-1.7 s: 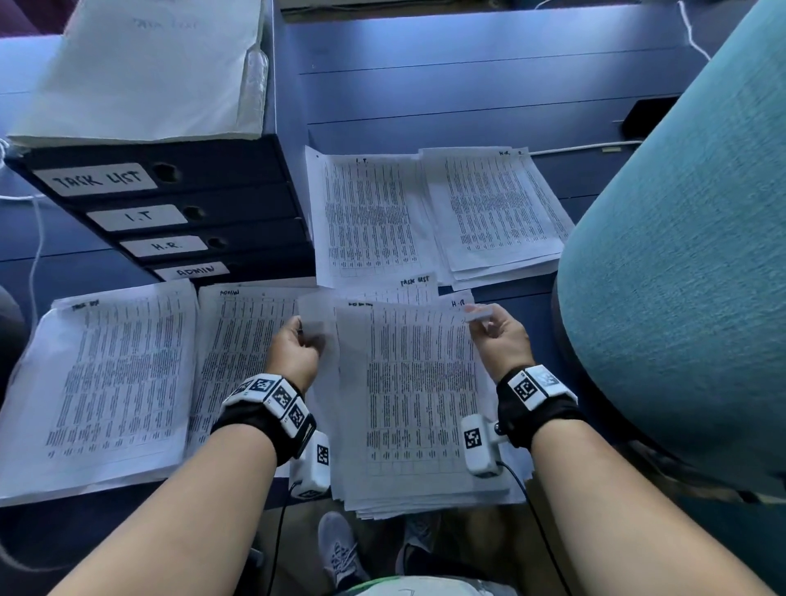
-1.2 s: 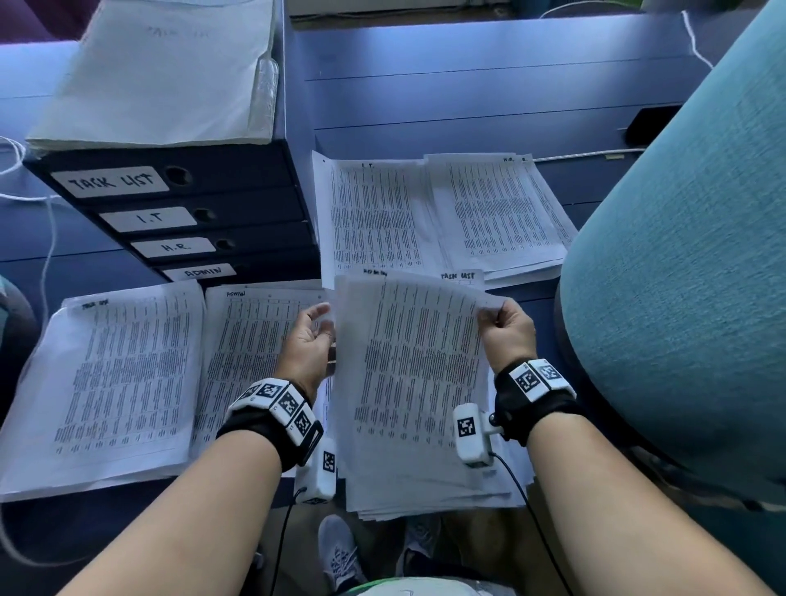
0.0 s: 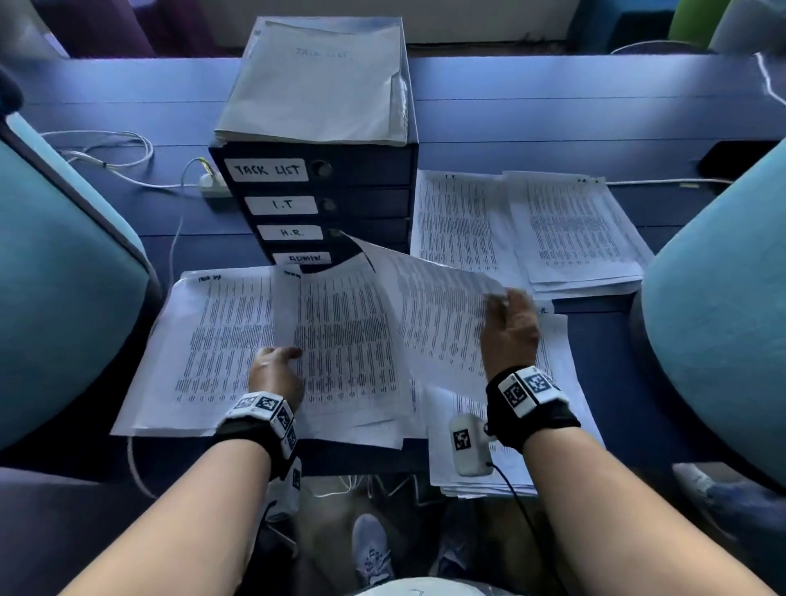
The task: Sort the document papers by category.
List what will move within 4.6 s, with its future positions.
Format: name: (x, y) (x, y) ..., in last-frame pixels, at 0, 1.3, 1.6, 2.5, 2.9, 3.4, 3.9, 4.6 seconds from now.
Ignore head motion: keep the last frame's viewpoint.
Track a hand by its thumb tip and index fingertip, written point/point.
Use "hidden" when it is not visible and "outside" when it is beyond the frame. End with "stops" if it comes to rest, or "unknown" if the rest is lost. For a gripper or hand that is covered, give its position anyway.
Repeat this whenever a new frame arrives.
printed sheet marked Task List: (341, 347) (243, 349) (243, 348) (232, 352) stops
printed sheet marked Admin: (440, 317) (352, 341) stops
printed sheets marked H.R.: (510, 393) (510, 393) (510, 393) (510, 393) (496, 391) (485, 368) (485, 373) (479, 273)
left hand: (282, 377)/(299, 350) (183, 387)/(193, 364) (201, 387)/(206, 363) (366, 357)/(374, 341) (428, 352)/(420, 338) (422, 345)/(423, 340) (404, 326)/(404, 339) (446, 307)/(427, 293)
right hand: (492, 293)/(488, 298) (360, 396)/(343, 362) (358, 397)/(346, 362) (476, 363)/(475, 347) (516, 389)/(511, 355) (542, 343)/(560, 321) (547, 337)/(549, 338) (535, 317)/(538, 310)

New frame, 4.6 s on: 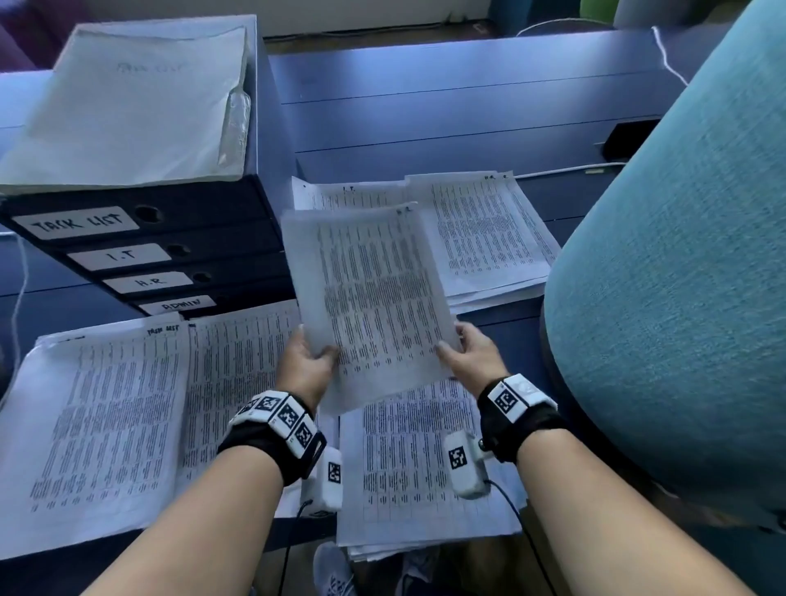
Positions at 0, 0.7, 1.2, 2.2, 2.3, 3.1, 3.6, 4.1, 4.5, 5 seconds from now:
printed sheets marked H.R.: (371, 301) (422, 267) (470, 238) stops
bunch of sheets marked Task List: (424, 457) (424, 457) (424, 457) (387, 431) (383, 437) (379, 432) (381, 429) (364, 430) (364, 438) (371, 425)
left hand: (339, 344)/(321, 329) (377, 336)/(365, 309) (366, 380)/(347, 332) (320, 378)/(313, 371) (320, 383)/(310, 376) (287, 384)/(290, 385) (316, 389)/(316, 395) (291, 417)/(295, 413) (291, 419)/(301, 410) (305, 405)/(294, 392)
right hand: (437, 342)/(441, 332) (463, 321)/(461, 318) (486, 311)/(521, 291) (441, 359)/(452, 339) (430, 372)/(440, 356) (454, 369)/(454, 377) (446, 363)/(446, 366) (473, 382)/(478, 378) (481, 370)/(476, 373) (435, 352)/(433, 359)

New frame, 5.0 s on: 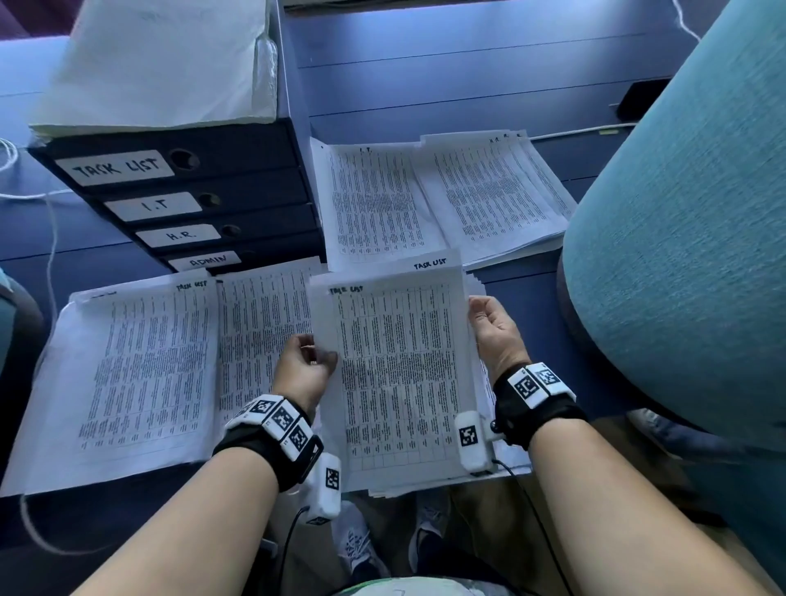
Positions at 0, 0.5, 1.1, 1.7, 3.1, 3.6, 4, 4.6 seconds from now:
bunch of sheets marked Task List: (395, 375) (378, 411) (387, 415) (384, 404) (340, 269) (338, 275) (238, 330) (127, 378)
left hand: (334, 354)/(323, 343) (305, 378)/(304, 367) (319, 375)/(313, 361) (314, 372)/(318, 354) (276, 286)/(262, 263) (289, 316)/(273, 288) (169, 385)/(154, 355) (52, 443)/(44, 408)
right hand: (462, 297)/(459, 306) (458, 347)/(487, 321) (501, 328)/(500, 320) (473, 323)/(478, 313) (414, 277)/(425, 255) (425, 289)/(425, 287) (308, 364)/(307, 323) (209, 409)/(200, 364)

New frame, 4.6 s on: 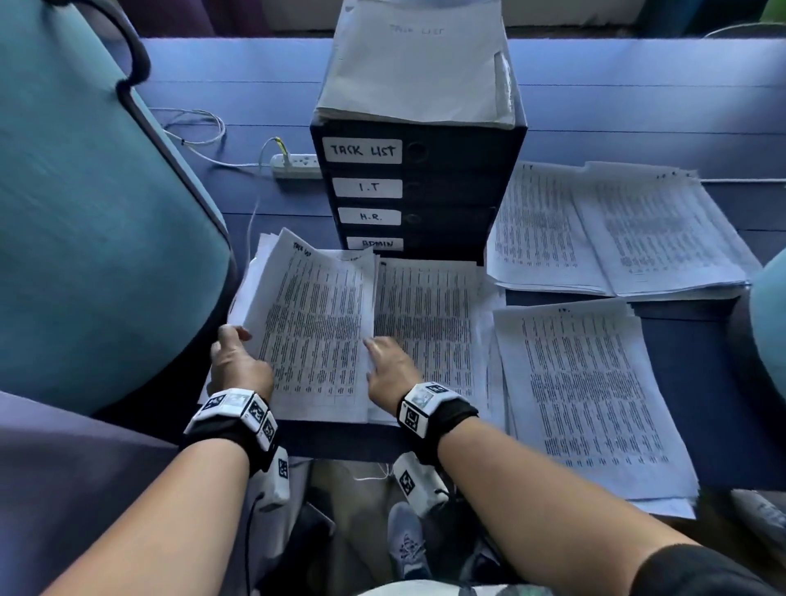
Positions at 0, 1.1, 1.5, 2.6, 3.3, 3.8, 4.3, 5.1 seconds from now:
bunch of sheets marked I.T.: (589, 393) (589, 393) (589, 393) (611, 377) (607, 385) (606, 384) (613, 310) (596, 227)
left hand: (250, 369)/(249, 338) (380, 346)/(392, 329) (477, 348)/(478, 339) (500, 334)/(493, 325) (484, 324)/(479, 317) (481, 310)/(484, 324) (530, 345)/(527, 321) (514, 272)/(525, 268)
right hand: (372, 373)/(367, 332) (477, 346)/(467, 345) (587, 372)/(574, 363) (617, 338)/(633, 315) (631, 348)/(629, 334) (633, 340)/(637, 323) (652, 301)/(653, 294) (635, 290)/(627, 285)

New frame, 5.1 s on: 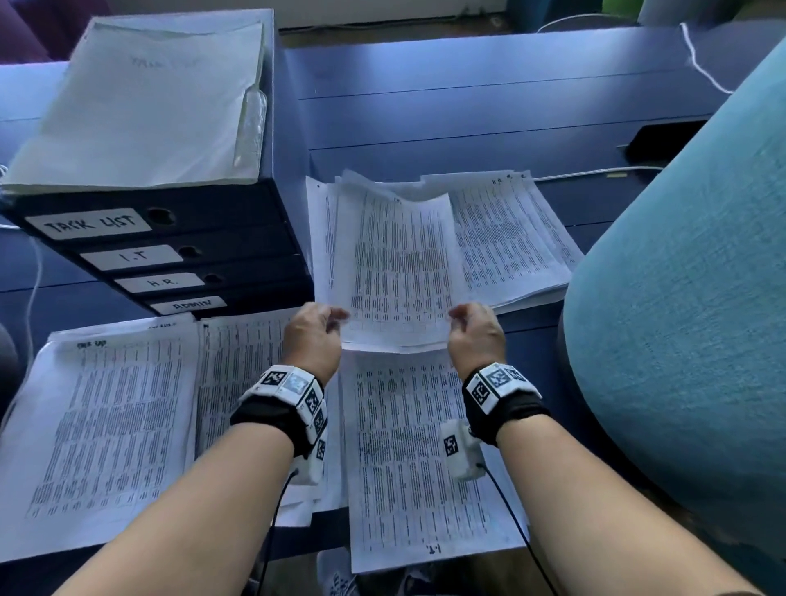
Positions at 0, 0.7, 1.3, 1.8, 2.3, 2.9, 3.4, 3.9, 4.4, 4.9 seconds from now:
bunch of sheets marked I.T.: (395, 264) (372, 245) (371, 249) (371, 249) (371, 249) (371, 249) (371, 249) (371, 249) (371, 249) hidden
printed sheet marked I.T.: (418, 449) (418, 449) (414, 444) (411, 430) (374, 408) (384, 432) (395, 446) (402, 413) (415, 377) (396, 293)
stack of sheets marked H.R.: hidden hidden hidden hidden (435, 424) hidden hidden hidden (356, 436) (378, 425)
left hand: (332, 319)/(345, 312) (331, 323)/(323, 294) (342, 372)/(330, 361) (365, 397)/(349, 383) (301, 385)/(303, 389) (333, 403)/(329, 389) (336, 376)/(349, 361) (336, 404)/(317, 392) (308, 380)/(293, 364) (337, 346)/(337, 339)
right hand: (458, 316)/(453, 310) (426, 333)/(426, 301) (442, 370)/(429, 363) (450, 402)/(431, 375) (479, 403)/(470, 375) (453, 367)/(444, 366) (427, 389)/(413, 384) (473, 390)/(470, 391) (486, 381)/(470, 373) (445, 350)/(454, 332)

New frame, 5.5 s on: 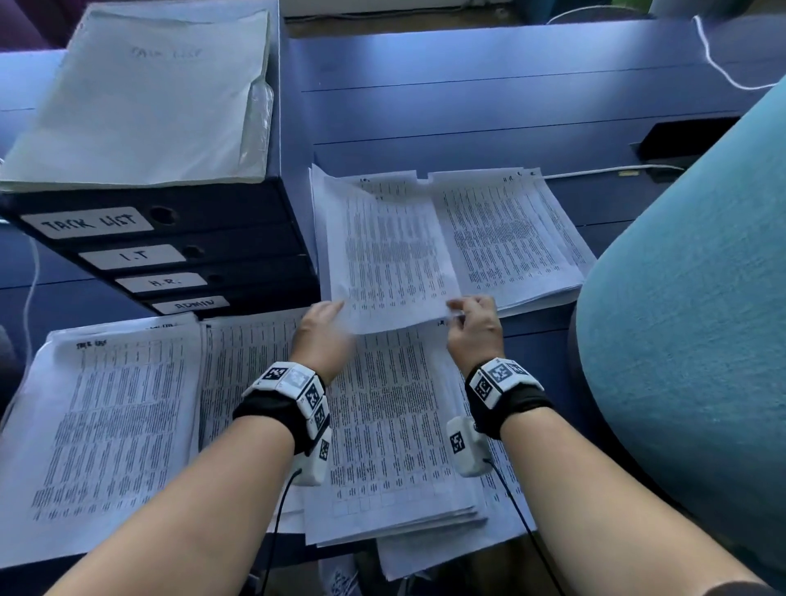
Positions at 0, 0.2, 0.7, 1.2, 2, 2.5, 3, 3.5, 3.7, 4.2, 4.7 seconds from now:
stack of sheets marked H.R.: (383, 424) (383, 424) (383, 424) (390, 417) (403, 434) (404, 439) (415, 448) (409, 440) (409, 438) (420, 449) (410, 437)
left hand: (343, 330)/(341, 300) (344, 326)/(333, 296) (330, 326)/(328, 294) (314, 386)/(305, 376) (318, 396)/(316, 397) (308, 411)/(325, 404) (336, 406)/(332, 392) (310, 393)/(316, 394) (317, 404)/(331, 389) (333, 404)/(331, 392) (307, 382)/(309, 388)
right hand: (457, 317)/(451, 304) (444, 330)/(445, 296) (442, 350)/(428, 340) (454, 395)/(451, 376) (478, 407)/(462, 400) (470, 393)/(475, 366) (466, 398)/(463, 390) (469, 383)/(466, 373) (471, 389)/(478, 357) (473, 398)/(468, 383) (469, 377)/(466, 367)

